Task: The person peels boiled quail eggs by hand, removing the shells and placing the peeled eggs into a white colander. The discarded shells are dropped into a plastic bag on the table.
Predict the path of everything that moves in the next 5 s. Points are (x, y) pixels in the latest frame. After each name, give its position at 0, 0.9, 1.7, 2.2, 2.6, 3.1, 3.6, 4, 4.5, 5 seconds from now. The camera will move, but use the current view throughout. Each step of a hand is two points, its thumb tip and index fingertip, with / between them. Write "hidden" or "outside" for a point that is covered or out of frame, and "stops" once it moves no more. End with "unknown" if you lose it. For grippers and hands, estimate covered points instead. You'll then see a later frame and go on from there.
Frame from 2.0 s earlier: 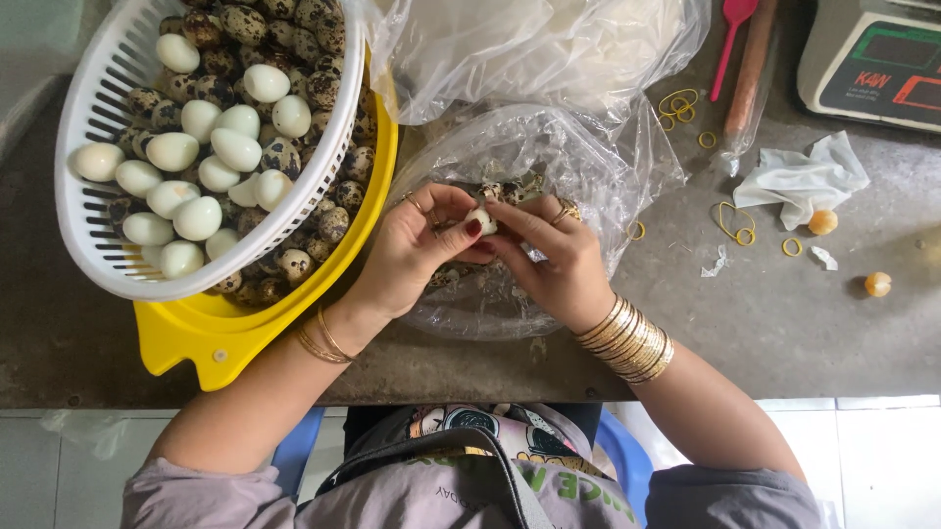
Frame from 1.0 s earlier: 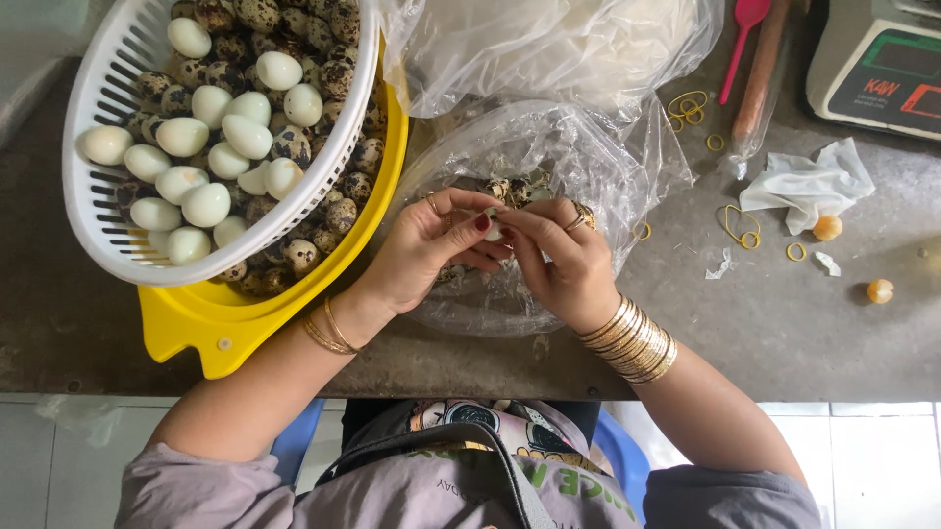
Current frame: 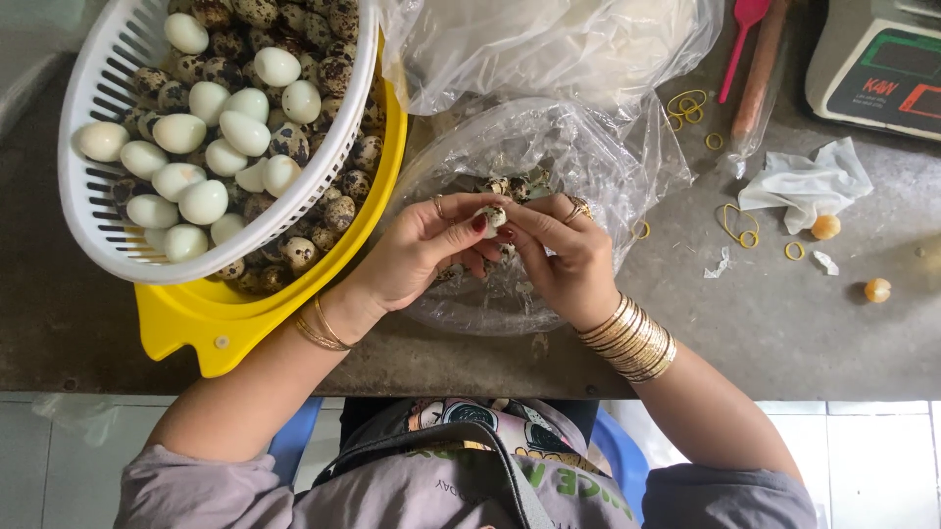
quail egg with a yellowish patch: (491, 219) (488, 225) (489, 218) (486, 226) (470, 251) (183, 157) stops
left hand: (484, 222)/(504, 201) (489, 235)/(494, 203) (492, 226)/(491, 181) (489, 232)/(486, 162) (475, 271)/(467, 208) (197, 21)/outside (345, 124)/(359, 61) (500, 230)/(502, 198) (501, 245)/(504, 210) (500, 245)/(492, 206)
right hand: (505, 225)/(499, 207) (549, 197)/(531, 198) (520, 216)/(510, 211) (510, 224)/(499, 214) (523, 214)/(521, 213) (500, 252)/(527, 267) (536, 230)/(531, 219) (514, 220)/(512, 216) (548, 202)/(540, 203) (522, 212)/(510, 207)

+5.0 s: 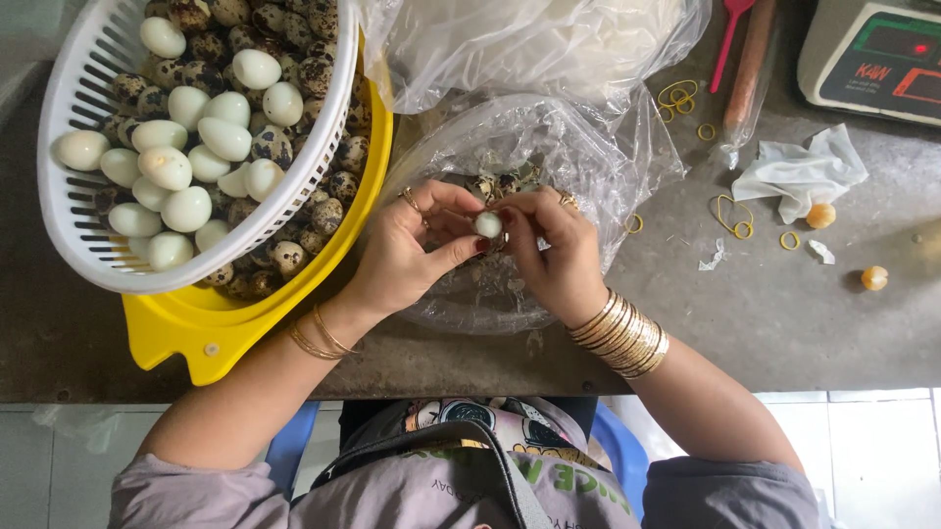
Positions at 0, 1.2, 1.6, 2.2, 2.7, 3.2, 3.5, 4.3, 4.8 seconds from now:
small quail egg: (488, 225) (480, 228) (475, 216) (471, 221) (458, 199) (255, 128) (270, 126) (307, 121) (307, 121)
small quail egg: hidden hidden hidden hidden hidden hidden outside (493, 219) (487, 215)
left hand: (488, 243)/(479, 204) (475, 232)/(480, 203) (470, 221)/(469, 197) (473, 226)/(480, 196) (448, 198)/(461, 176) (290, 154)/(242, 101) (196, 33)/outside (478, 236)/(497, 194) (462, 251)/(455, 244)
right hand: (510, 209)/(497, 205) (537, 194)/(517, 198) (481, 226)/(483, 198) (510, 213)/(496, 213) (565, 176)/(540, 175) (506, 222)/(498, 180) (505, 224)/(500, 188) (504, 243)/(512, 196) (509, 215)/(502, 196)

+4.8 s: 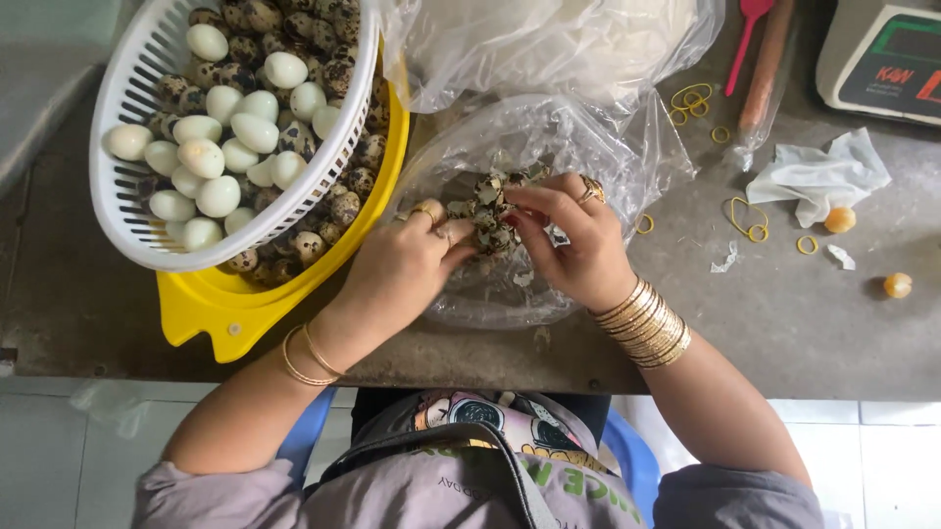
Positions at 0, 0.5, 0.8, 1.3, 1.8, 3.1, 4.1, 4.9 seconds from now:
small quail egg: (491, 211) (487, 209) (485, 220) (486, 217) (497, 225) (487, 212) (480, 220) (493, 258)
left hand: (468, 247)/(462, 241) (483, 218)/(494, 187) (487, 237)/(491, 202) (491, 230)/(496, 183) (493, 241)/(487, 211) (485, 229)/(493, 189) (492, 242)/(480, 184) (496, 273)/(509, 233)
right hand: (512, 211)/(505, 193) (501, 215)/(494, 210) (507, 219)/(497, 214) (530, 197)/(529, 190) (517, 210)/(506, 204) (548, 186)/(527, 183) (488, 223)/(482, 208) (541, 191)/(529, 190)

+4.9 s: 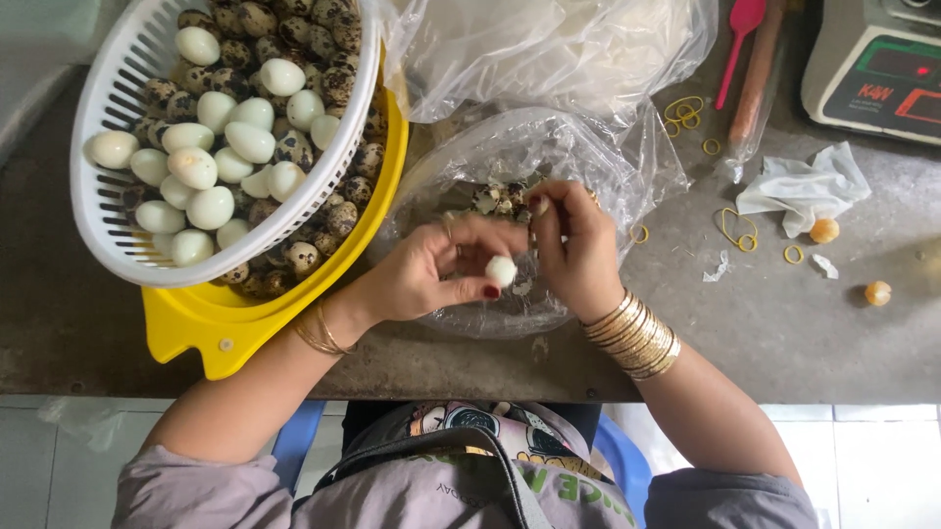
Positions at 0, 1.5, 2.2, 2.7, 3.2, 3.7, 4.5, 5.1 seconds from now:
small quail egg: (500, 270) (496, 251) (491, 233) (493, 247) (239, 224) stops
left hand: (504, 285)/(518, 245) (499, 264)/(509, 226) (493, 235)/(486, 181) (491, 261)/(494, 208) (206, 102)/(202, 86) outside (503, 261)/(498, 222) (493, 251)/(480, 215)
right hand: (546, 202)/(535, 201) (551, 193)/(536, 195) (514, 222)/(501, 212) (544, 196)/(528, 167) (514, 238)/(500, 216) (520, 243)/(507, 220) (512, 232)/(505, 231) (500, 230)/(488, 215)

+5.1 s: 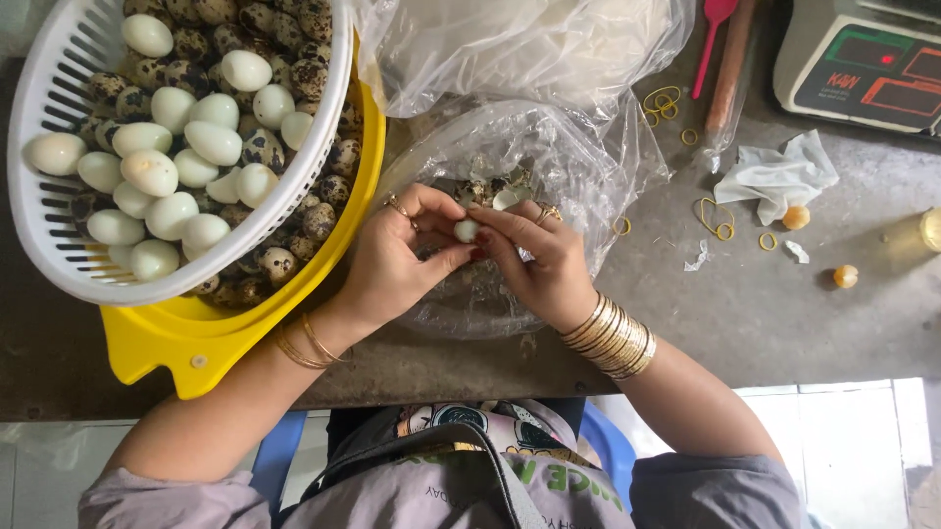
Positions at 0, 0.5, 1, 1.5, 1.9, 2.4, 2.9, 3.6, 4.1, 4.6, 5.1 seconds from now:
small quail egg: (468, 231) (471, 232) (471, 229) (466, 225) (466, 229) (204, 131) (265, 155) stops
small quail egg: hidden hidden hidden hidden hidden hidden outside (380, 125) (486, 226) (486, 229) (493, 232)
left hand: (478, 251)/(463, 214) (482, 251)/(479, 211) (491, 260)/(480, 193) (473, 235)/(467, 199) (469, 245)/(469, 201) (245, 141)/(230, 139) outside (456, 296)/(471, 278) (476, 229)/(482, 207) (479, 239)/(484, 203) (498, 250)/(483, 220)
right hand: (485, 230)/(472, 215) (520, 204)/(505, 209) (500, 219)/(493, 222) (489, 227)/(476, 211) (526, 197)/(513, 200) (503, 234)/(481, 209) (510, 236)/(495, 213) (507, 231)/(501, 211) (503, 224)/(496, 221) (530, 198)/(524, 190) (511, 217)/(498, 211)

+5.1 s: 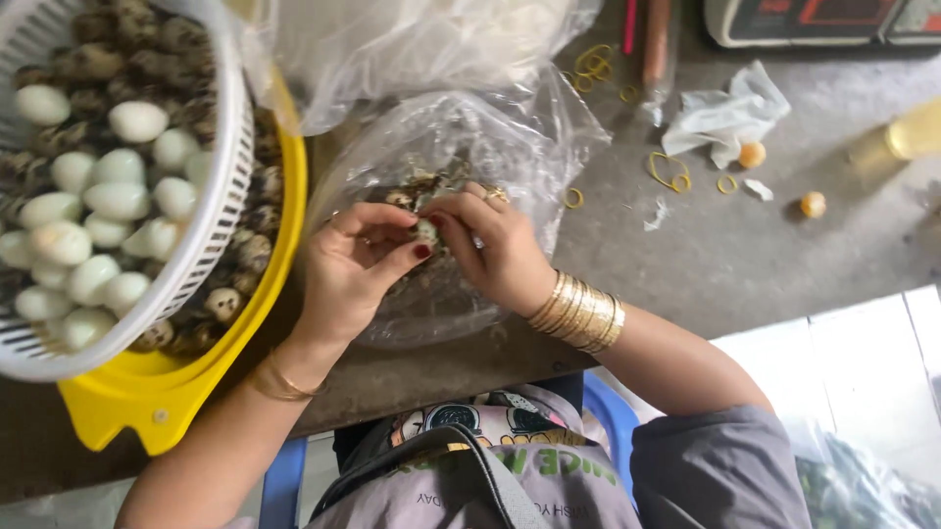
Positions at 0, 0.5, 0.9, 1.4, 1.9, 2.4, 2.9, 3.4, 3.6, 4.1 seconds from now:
small quail egg: (425, 232) (417, 220) (412, 233) (401, 217) (406, 225) (406, 235) (401, 227) (406, 228) stops
left hand: (435, 249)/(416, 222) (422, 239)/(403, 208) (426, 250)/(402, 218) (402, 236)/(398, 187) (418, 244)/(407, 206) (414, 247)/(406, 196) (402, 230)/(403, 201) (404, 232)/(406, 204) (406, 236)/(403, 203) (416, 247)/(406, 198)
right hand: (439, 214)/(425, 211) (442, 201)/(424, 190) (431, 217)/(404, 214) (452, 190)/(435, 203) (421, 226)/(410, 216) (443, 212)/(434, 221) (410, 236)/(396, 211) (435, 216)/(415, 204) (426, 219)/(408, 208) (442, 215)/(426, 221)

